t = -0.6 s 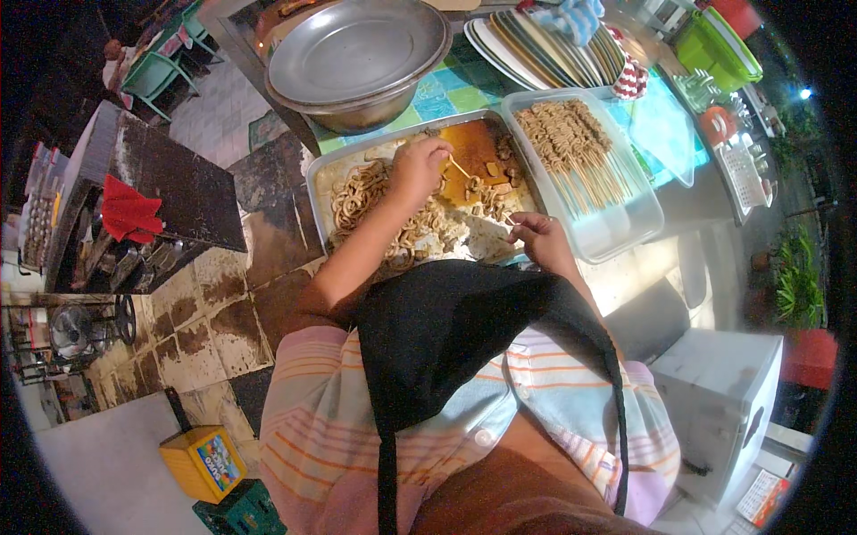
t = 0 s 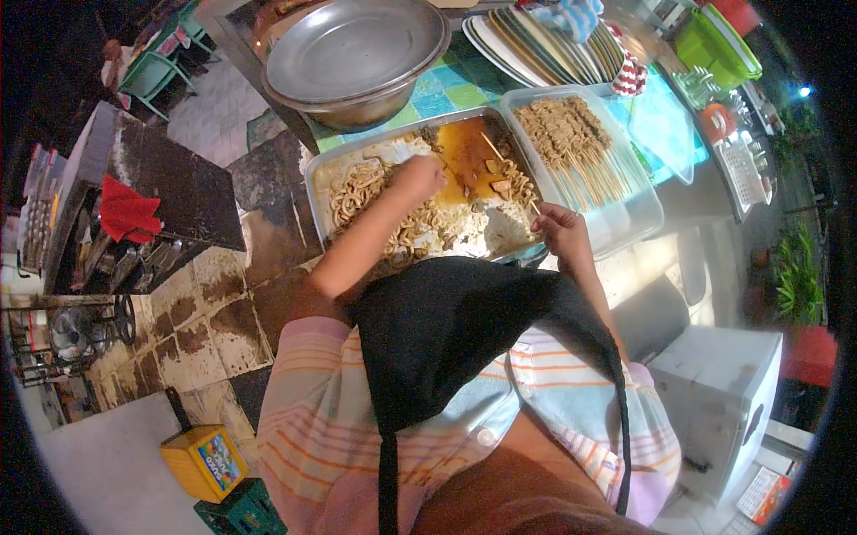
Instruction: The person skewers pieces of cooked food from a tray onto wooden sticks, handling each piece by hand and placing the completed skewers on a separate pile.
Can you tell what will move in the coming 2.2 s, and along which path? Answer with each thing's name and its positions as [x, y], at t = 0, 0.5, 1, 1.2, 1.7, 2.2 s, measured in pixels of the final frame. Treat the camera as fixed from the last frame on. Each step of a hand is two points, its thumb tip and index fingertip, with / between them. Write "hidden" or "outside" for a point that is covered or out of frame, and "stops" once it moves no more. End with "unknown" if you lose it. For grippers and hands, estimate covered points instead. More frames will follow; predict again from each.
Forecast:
left hand: [442, 182]/[437, 178] [431, 157]/[430, 160] [374, 154]/[375, 151] [380, 160]/[381, 160] [389, 157]/[385, 157] [399, 160]/[398, 157]

